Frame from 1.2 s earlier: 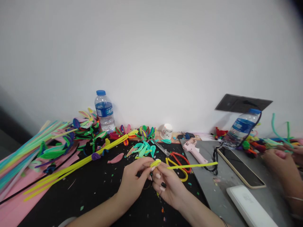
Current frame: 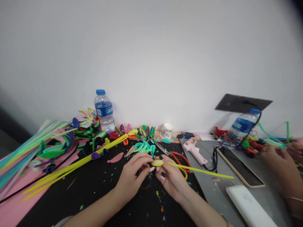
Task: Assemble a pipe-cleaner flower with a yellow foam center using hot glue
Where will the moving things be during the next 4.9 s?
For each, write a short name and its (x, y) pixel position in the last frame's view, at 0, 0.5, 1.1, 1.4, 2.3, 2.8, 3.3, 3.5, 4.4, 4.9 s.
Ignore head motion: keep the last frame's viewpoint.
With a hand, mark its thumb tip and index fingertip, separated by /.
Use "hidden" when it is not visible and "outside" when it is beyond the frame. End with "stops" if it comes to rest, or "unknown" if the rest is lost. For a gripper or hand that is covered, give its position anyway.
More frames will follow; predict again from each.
left hand: (148, 166)/(154, 164) (147, 166)/(153, 166) (147, 166)/(154, 168) (148, 170)/(152, 166) (151, 170)/(151, 174) (151, 170)/(151, 175) (151, 169)/(150, 178) (151, 169)/(152, 174) (147, 160)/(144, 166) (143, 153)/(146, 163)

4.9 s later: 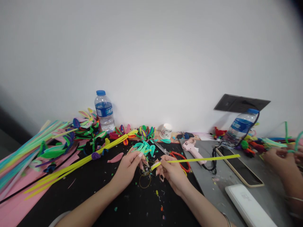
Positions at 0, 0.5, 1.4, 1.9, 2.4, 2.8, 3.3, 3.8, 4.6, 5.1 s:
left hand: (143, 153)/(146, 163) (145, 156)/(143, 166) (145, 156)/(142, 164) (149, 163)/(144, 170) (150, 169)/(152, 166) (151, 167)/(150, 162) (149, 165)/(150, 162) (150, 169)/(153, 167) (150, 166)/(152, 166) (150, 166)/(150, 162)

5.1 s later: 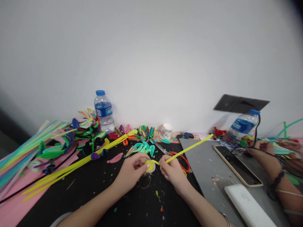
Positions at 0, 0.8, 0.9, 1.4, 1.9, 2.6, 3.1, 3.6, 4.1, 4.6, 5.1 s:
yellow pipe cleaner coiled on a round flower center: (151, 166) (149, 164) (149, 164) (149, 164) (152, 166) (151, 167) (153, 173) (153, 169) (149, 162) (147, 162) (146, 160)
pink hot glue gun: (220, 156) (220, 156) (220, 156) (220, 156) (220, 156) (220, 156) (220, 156) (220, 156) (210, 154) (205, 147) (177, 152)
left hand: (149, 166)/(150, 162) (149, 162)/(146, 159) (149, 162)/(147, 158) (151, 162)/(148, 157) (154, 169)/(151, 163) (151, 168)/(152, 164) (155, 173)/(155, 172) (155, 169)/(152, 166) (151, 161)/(146, 157) (149, 161)/(145, 156) (149, 159)/(144, 154)
right hand: (157, 159)/(164, 167) (158, 158)/(160, 159) (157, 158)/(160, 162) (157, 164)/(159, 167) (158, 158)/(161, 162) (157, 158)/(162, 163) (159, 156)/(162, 163) (165, 153)/(164, 154) (218, 155)/(216, 150) (208, 152)/(211, 150) (175, 157)/(171, 152)

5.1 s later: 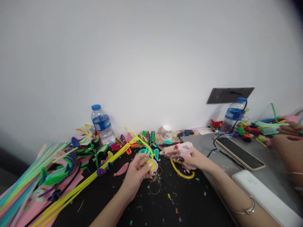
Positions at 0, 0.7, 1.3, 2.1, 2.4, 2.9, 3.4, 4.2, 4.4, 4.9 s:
right hand: (179, 156)/(175, 152) (173, 164)/(171, 165) (175, 162)/(176, 163) (175, 162)/(175, 164) (175, 162)/(174, 163) (175, 164)/(175, 164) (175, 161)/(174, 160) (174, 164)/(180, 166) (174, 163)/(180, 165) (175, 160)/(180, 164)

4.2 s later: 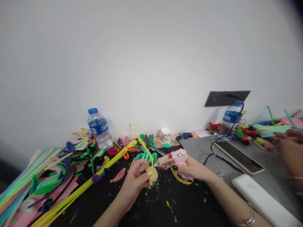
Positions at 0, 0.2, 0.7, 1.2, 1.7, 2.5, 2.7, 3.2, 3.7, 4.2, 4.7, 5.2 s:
yellow pipe cleaner coiled on a round flower center: (152, 173) (152, 173) (153, 175) (154, 176) (154, 176) (162, 192) (160, 185) (154, 175) (153, 173) (151, 171) (149, 168) (149, 168)
pink hot glue gun: (175, 159) (175, 158) (177, 156) (177, 154) (191, 144) (199, 150) stops
left hand: (153, 172)/(149, 167) (154, 172)/(149, 167) (155, 173)/(150, 168) (156, 174)/(150, 170) (156, 174)/(151, 169) (166, 190)/(161, 185) (163, 183)/(158, 178) (154, 173)/(150, 167) (154, 171)/(151, 166) (153, 168)/(149, 165) (150, 165)/(147, 163) (151, 166)/(146, 163)
right hand: (173, 169)/(179, 171) (173, 169)/(179, 170) (174, 165)/(179, 169) (174, 161)/(175, 163) (193, 148)/(194, 145) (167, 164)/(167, 169) (170, 159)/(168, 164) (171, 158)/(175, 163) (170, 159)/(175, 164) (169, 158)/(176, 165) (167, 164)/(176, 172) (166, 178)/(168, 184)

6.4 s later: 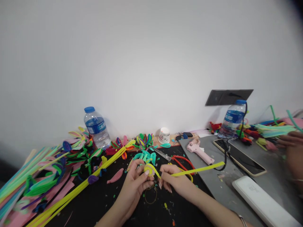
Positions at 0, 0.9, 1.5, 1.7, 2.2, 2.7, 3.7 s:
yellow pipe cleaner coiled on a round flower center: (150, 170) (154, 174) (152, 172) (152, 172) (153, 172) (153, 172) (156, 174)
left hand: (152, 171)/(145, 164) (155, 176)/(151, 167) (152, 171)/(146, 164) (152, 172)/(146, 164) (152, 172)/(147, 164) (153, 172)/(148, 165) (156, 178)/(149, 167)
right hand: (159, 175)/(163, 182) (159, 170)/(165, 180) (158, 171)/(164, 181) (159, 170)/(164, 180) (161, 170)/(169, 177) (157, 169)/(160, 177) (158, 167)/(160, 170)

